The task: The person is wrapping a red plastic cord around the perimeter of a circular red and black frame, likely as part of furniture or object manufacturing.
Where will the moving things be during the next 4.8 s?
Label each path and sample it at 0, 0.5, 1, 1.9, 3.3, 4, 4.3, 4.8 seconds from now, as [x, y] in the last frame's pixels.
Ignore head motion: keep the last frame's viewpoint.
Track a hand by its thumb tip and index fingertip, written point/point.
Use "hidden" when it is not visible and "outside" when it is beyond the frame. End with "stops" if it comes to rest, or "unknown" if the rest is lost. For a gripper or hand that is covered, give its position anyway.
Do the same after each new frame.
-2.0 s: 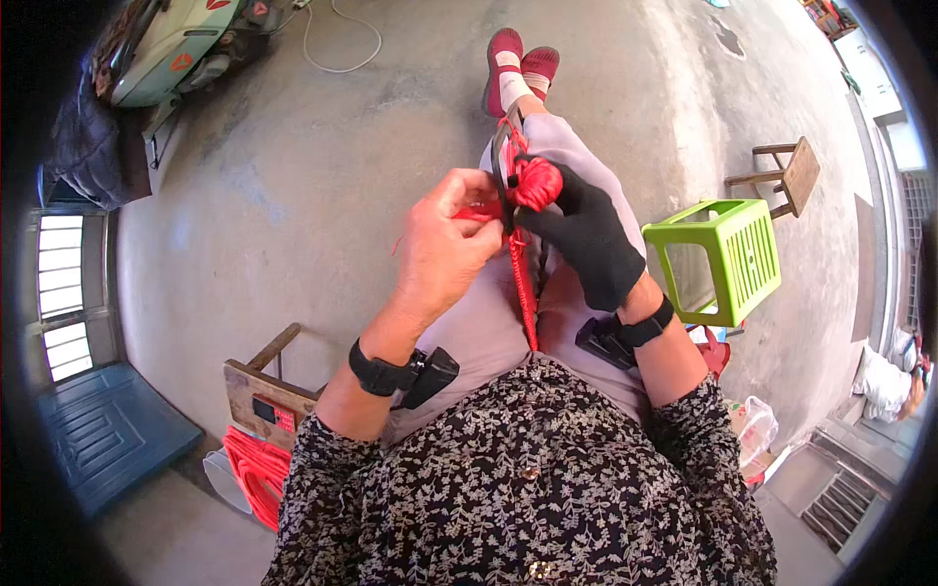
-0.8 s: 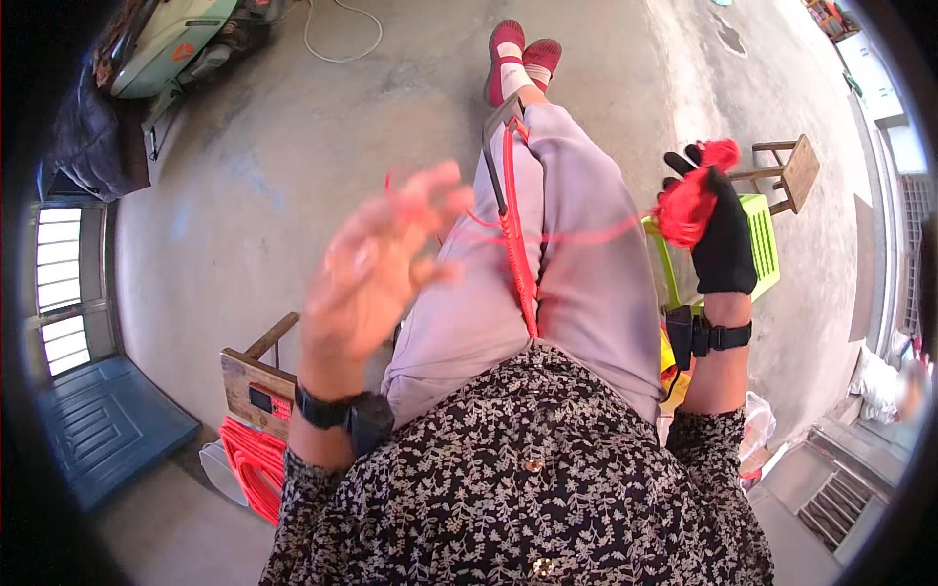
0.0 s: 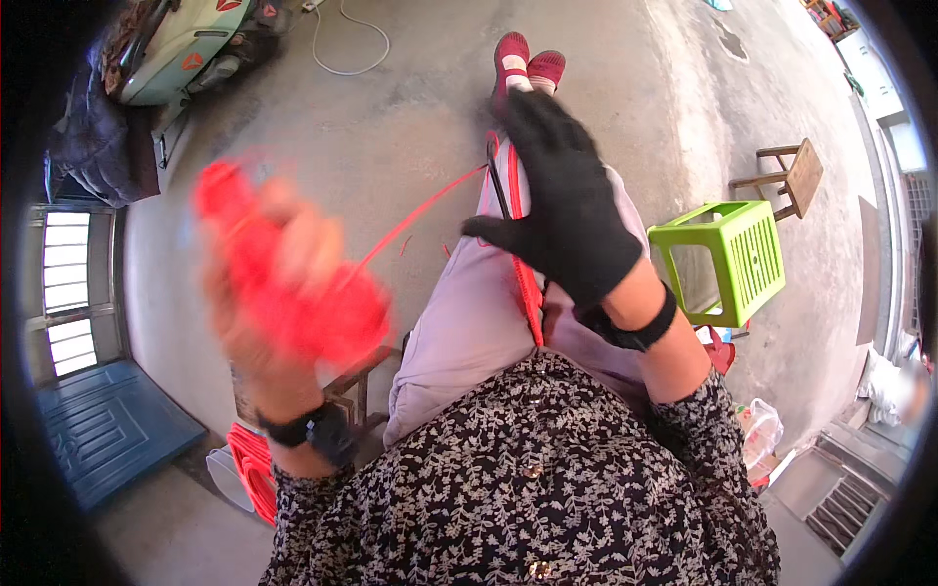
bundle of red plastic cord: [286, 271] [390, 236] [395, 191] [634, 310] [473, 175] [433, 237] [470, 241] [518, 192]
left hand: [221, 223]/[270, 193] [413, 213]/[409, 204] [419, 186]/[411, 164] [438, 191]/[506, 193] [433, 177]/[449, 164] [459, 227]/[451, 201] [499, 228]/[481, 219] [483, 212]/[489, 186]
right hand: [496, 200]/[518, 102] [646, 367]/[623, 365] [678, 210]/[666, 191] [638, 296]/[588, 270] [545, 207]/[565, 141] [621, 354]/[602, 355] [625, 350]/[614, 338] [521, 218]/[521, 185]

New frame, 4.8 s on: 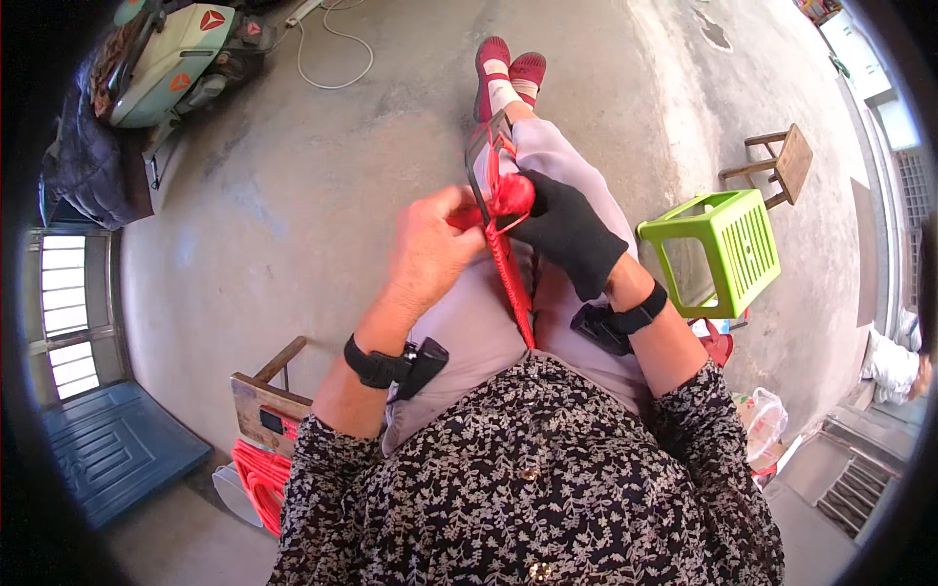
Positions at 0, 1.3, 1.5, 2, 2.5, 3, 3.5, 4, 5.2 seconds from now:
bundle of red plastic cord: [503, 201] [544, 270] [552, 267] [525, 201] [365, 196] [406, 245] [391, 231] [496, 202] [655, 187]
left hand: [468, 223]/[473, 196] [398, 324]/[421, 323] [414, 348]/[432, 363] [477, 219]/[484, 195] [298, 174]/[342, 164] [436, 236]/[425, 220] [402, 238]/[393, 205] [464, 226]/[468, 190] [390, 207]/[418, 189]
right hand: [506, 226]/[505, 193] [531, 228]/[507, 242] [552, 213]/[523, 228] [549, 214]/[542, 178] [515, 194]/[539, 110] [553, 300]/[539, 306] [579, 244]/[557, 235] [504, 215]/[496, 169] [673, 159]/[651, 145]

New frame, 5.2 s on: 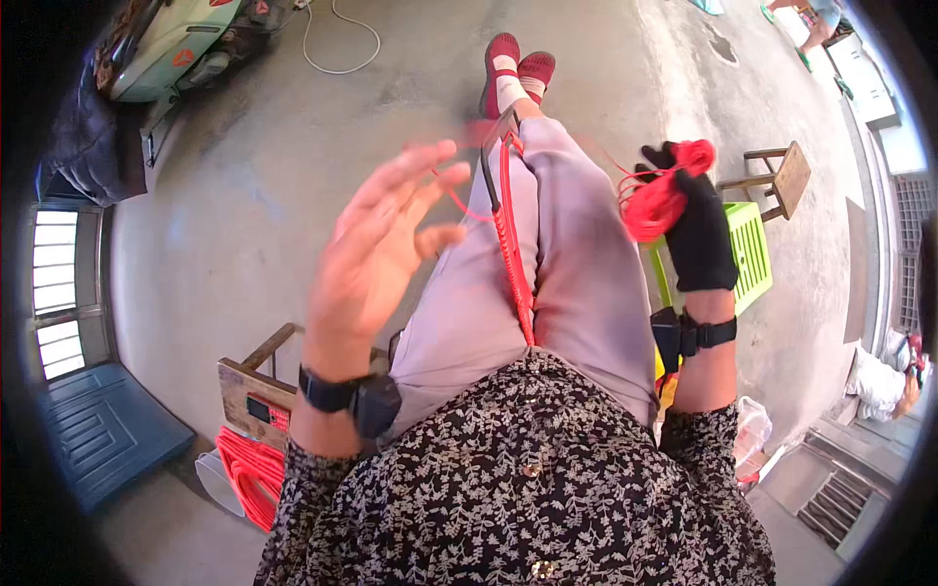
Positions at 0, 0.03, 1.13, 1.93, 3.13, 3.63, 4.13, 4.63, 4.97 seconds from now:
bundle of red plastic cord: [663, 193] [651, 194] [271, 248] [466, 232] [475, 198] [700, 279] [511, 264] [515, 293] [503, 296]
red and black metal frame: [506, 229] [506, 229] [506, 229] [506, 229] [506, 229] [506, 229] [506, 229] [488, 230] [480, 236]
left hand: [405, 192]/[434, 177] [414, 160]/[441, 140] [244, 203]/[258, 191] [505, 237]/[486, 237] [477, 217]/[467, 197] [464, 187]/[520, 205] [393, 317]/[411, 317] [438, 211]/[455, 201] [453, 237]/[463, 229]
right hand: [683, 167]/[662, 152] [671, 169]/[655, 150] [584, 274]/[556, 269] [583, 302]/[586, 296] [509, 208]/[519, 209] [741, 222]/[683, 194] [492, 259]/[512, 251] [501, 318]/[513, 281] [495, 319]/[504, 283]

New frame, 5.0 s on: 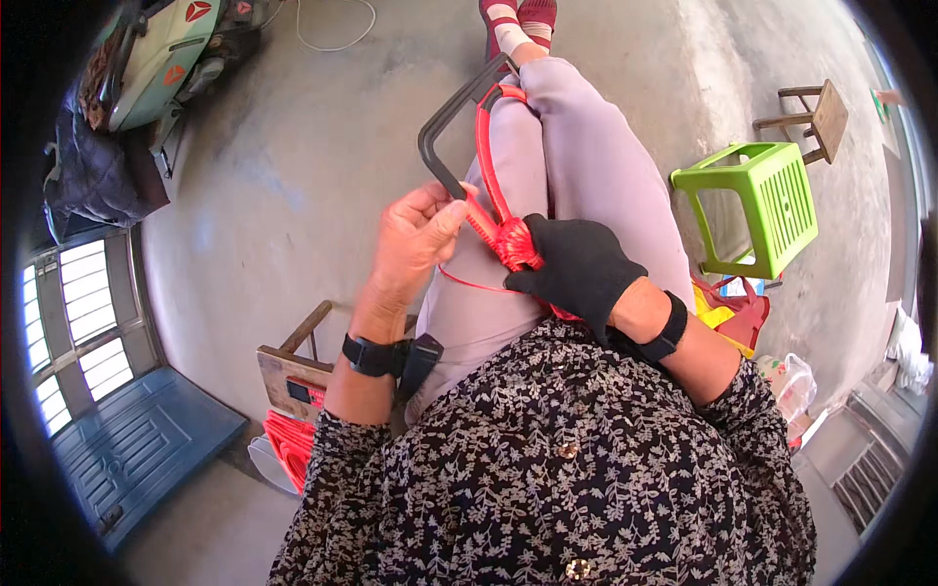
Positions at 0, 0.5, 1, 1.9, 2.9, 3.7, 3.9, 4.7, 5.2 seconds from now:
bundle of red plastic cord: [525, 256] [607, 243] [710, 184] [441, 144] [495, 289] [469, 291] [468, 282] [369, 484] [319, 321]
red and black metal frame: [481, 198] [512, 196] [512, 196] [503, 181] [524, 219] stops
left hand: [459, 200]/[471, 189] [456, 239]/[476, 250] [413, 228]/[456, 217] [459, 161]/[465, 138] [517, 269]/[520, 263] [475, 264]/[487, 260] [476, 252]/[482, 254] [315, 464]/[372, 461] [295, 283]/[320, 269]
right hand: [517, 282]/[525, 241] [583, 229]/[574, 211] [744, 145]/[705, 122] [493, 185]/[490, 119] [602, 220]/[596, 220] [610, 214]/[604, 216] [611, 210]/[605, 214] [627, 234]/[636, 160] [531, 266]/[529, 276]

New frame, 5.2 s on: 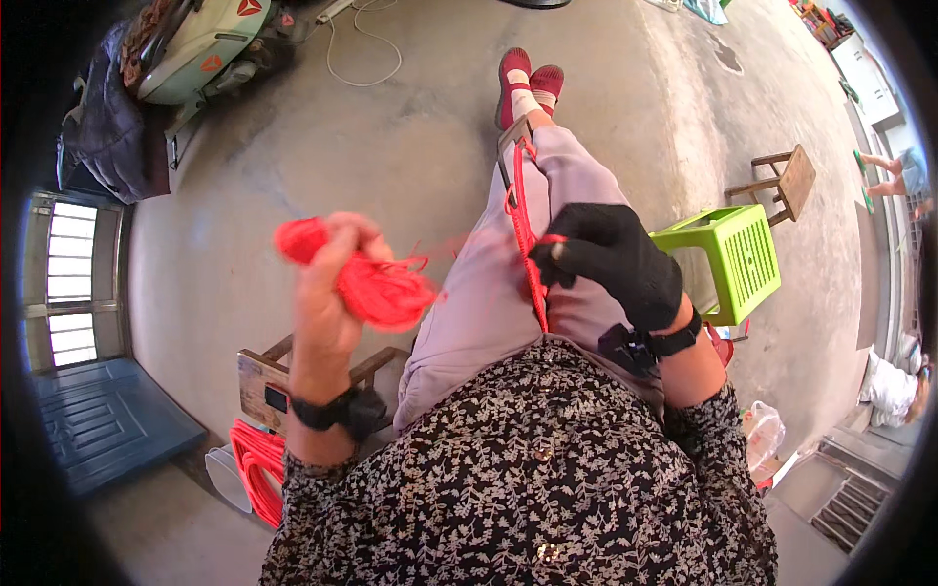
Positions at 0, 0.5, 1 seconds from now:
bundle of red plastic cord: [359, 274] [490, 245] [409, 176]
left hand: [349, 232]/[370, 229] [524, 238]/[507, 215] [404, 196]/[399, 165]
right hand: [551, 247]/[545, 259] [587, 304]/[573, 316] [594, 175]/[591, 167]

